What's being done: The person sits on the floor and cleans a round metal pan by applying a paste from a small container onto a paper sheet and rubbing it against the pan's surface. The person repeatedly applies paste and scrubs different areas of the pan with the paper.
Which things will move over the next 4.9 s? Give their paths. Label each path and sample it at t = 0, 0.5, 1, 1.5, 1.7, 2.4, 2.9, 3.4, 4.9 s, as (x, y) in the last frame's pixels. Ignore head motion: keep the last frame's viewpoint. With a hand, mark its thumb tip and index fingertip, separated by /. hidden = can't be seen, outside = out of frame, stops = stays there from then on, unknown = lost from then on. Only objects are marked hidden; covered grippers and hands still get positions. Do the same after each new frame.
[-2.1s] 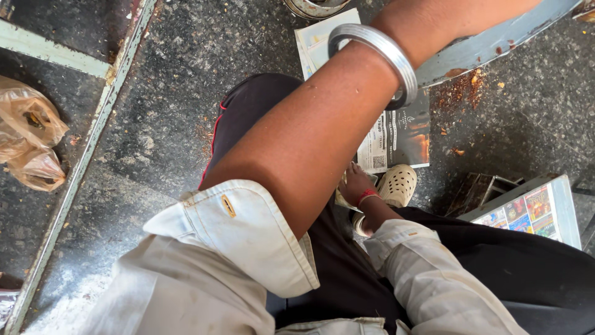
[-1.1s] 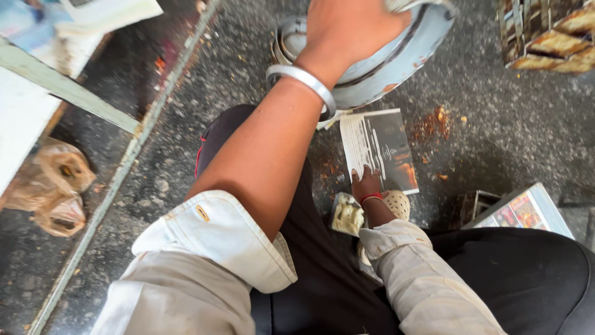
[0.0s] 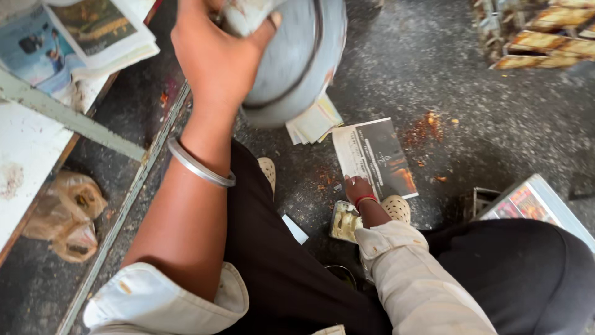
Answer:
large round metal pan: (288, 56) (302, 21) (298, 8) outside outside (387, 47) (389, 46) (380, 52) (383, 54)
greasy white paper sheet: (313, 117) (313, 117) (320, 113) (326, 110) (328, 108) outside (454, 58) outside (558, 25)
black and white newspaper piece: (375, 162) (388, 160) stops
left hand: (277, 22)/outside (241, 5)/(240, 0) outside outside outside (366, 24)/(321, 2) (367, 14)/(328, 8) (363, 15)/(317, 11) (369, 21)/(321, 15)
right hand: (345, 174)/(351, 178) (322, 162)/(324, 155) (311, 161)/(310, 156) (319, 127)/(318, 121) (336, 99)/(342, 93) outside (392, 54)/(387, 38) outside (497, 30)/outside

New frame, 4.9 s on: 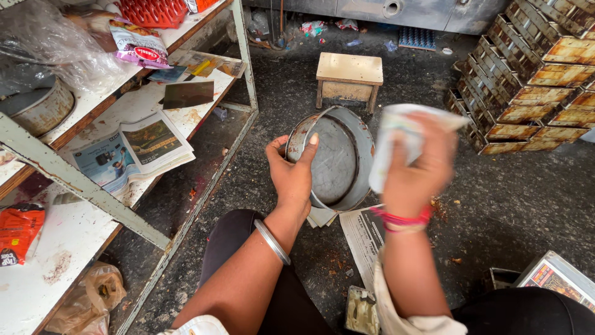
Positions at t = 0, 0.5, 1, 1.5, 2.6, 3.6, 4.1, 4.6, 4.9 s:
greasy white paper sheet: (404, 140) (349, 140) (349, 145) (346, 144) (337, 159) (332, 160) (337, 163) (338, 158) (334, 154)
right hand: (389, 141)/(399, 121) (327, 172)/(331, 143) (326, 178)/(324, 164) (325, 180)/(323, 173) (331, 185)/(322, 160) (352, 172)/(347, 158) (345, 198)/(337, 194) (328, 200)/(331, 196) (327, 196)/(329, 191)

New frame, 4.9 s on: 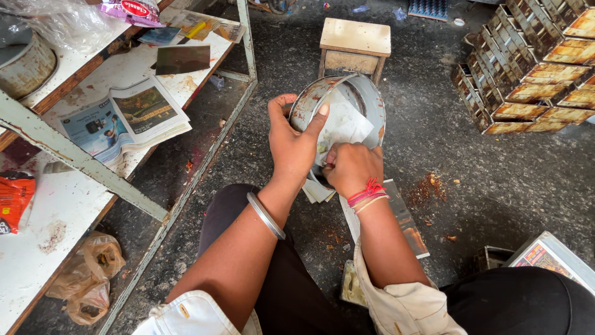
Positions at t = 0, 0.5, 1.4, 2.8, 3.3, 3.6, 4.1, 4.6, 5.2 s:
large round metal pan: (337, 128) (334, 130) (336, 130) (350, 145) (356, 145) (358, 149) (367, 154) (359, 146) (354, 141)
greasy white paper sheet: (339, 127) (336, 128) (333, 135) (339, 159) (344, 153) (346, 153) (358, 152) (354, 141) (348, 136)
left hand: (326, 110)/(297, 98) (317, 105)/(291, 97) (317, 105)/(291, 97) (347, 120)/(318, 103) (338, 118)/(316, 104) (335, 118)/(316, 105) (332, 116)/(323, 109) (315, 111)/(310, 107) (314, 109)/(302, 100)
right hand: (329, 171)/(332, 166) (335, 178)/(335, 170) (364, 150)/(345, 145) (352, 147)/(345, 123) (347, 148)/(340, 114) (351, 148)/(343, 108) (342, 148)/(336, 122) (322, 173)/(302, 148) (325, 184)/(301, 169)

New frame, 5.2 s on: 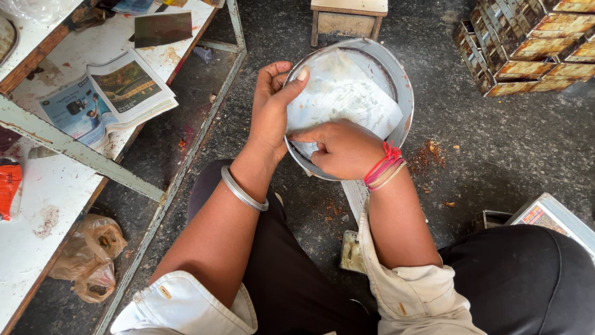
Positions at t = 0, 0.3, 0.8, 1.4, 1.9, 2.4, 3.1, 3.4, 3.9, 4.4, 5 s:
large round metal pan: (349, 109) (349, 113) (358, 115) (354, 116) (340, 104) (333, 100) (342, 106) (341, 113) (341, 125) (335, 111) (336, 103)
greasy white paper sheet: (342, 104) (344, 108) (352, 114) (349, 113) (334, 104) (330, 102) (335, 106) (331, 117) (332, 128) (328, 113) (331, 104)
left hand: (303, 75)/(290, 65) (314, 78)/(293, 62) (315, 80)/(300, 66) (318, 80)/(294, 67) (305, 75)/(278, 63) (300, 73)/(273, 63) (309, 75)/(280, 59) (314, 80)/(285, 62) (326, 92)/(295, 67) (309, 79)/(278, 63) (301, 73)/(268, 56)
right hand: (318, 156)/(292, 142) (319, 153)/(293, 130) (325, 130)/(310, 90) (323, 127)/(321, 84) (323, 133)/(321, 83) (328, 130)/(335, 77) (325, 133)/(314, 89) (350, 121)/(347, 71) (353, 125)/(354, 77) (342, 140)/(326, 99) (324, 138)/(297, 112)

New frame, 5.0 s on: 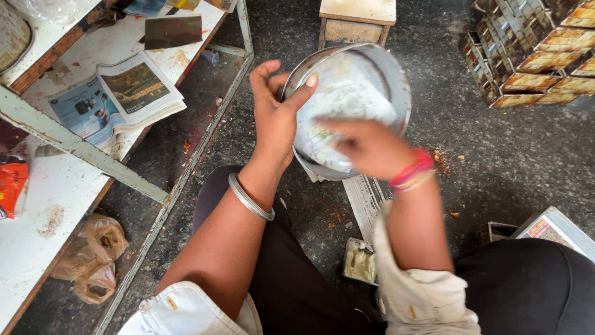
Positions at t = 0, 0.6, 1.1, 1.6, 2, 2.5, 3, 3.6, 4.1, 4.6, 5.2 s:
large round metal pan: (346, 111) (356, 112) (473, 329) outside outside hidden hidden hidden hidden hidden hidden
greasy white paper sheet: (342, 112) (348, 117) (468, 330) outside outside hidden hidden hidden hidden hidden hidden
nested small round metal tins: hidden hidden (286, 115) (286, 115) (286, 115) (286, 115) (286, 115) (286, 115) (298, 109) (299, 125) (299, 148)
left hand: (313, 81)/(280, 62) (326, 95)/(287, 46) (374, 69)/(389, 47) (394, 111)/(411, 106) (412, 124)/(409, 102) (342, 90)/(334, 65) (287, 55)/(257, 30) (304, 72)/(274, 32) (309, 75)/(283, 34) (320, 82)/(292, 35) (340, 74)/(307, 33)
right hand: (333, 146)/(309, 118) (401, 122)/(403, 91) unknown

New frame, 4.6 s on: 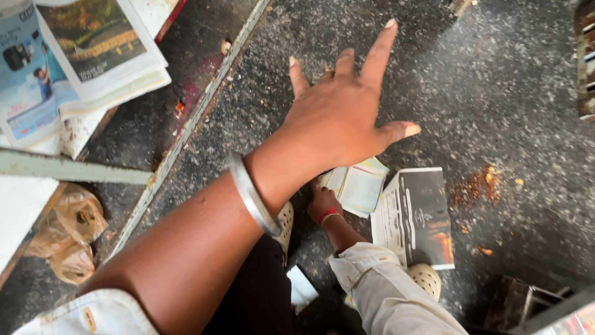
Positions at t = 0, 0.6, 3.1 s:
nested small round metal tins: (341, 127) (335, 170) hidden
left hand: (411, 135)/(386, 21) (461, 149)/(422, 32) unknown
right hand: (312, 202)/(314, 178) (332, 193)/(333, 184) (334, 249)/(337, 236)

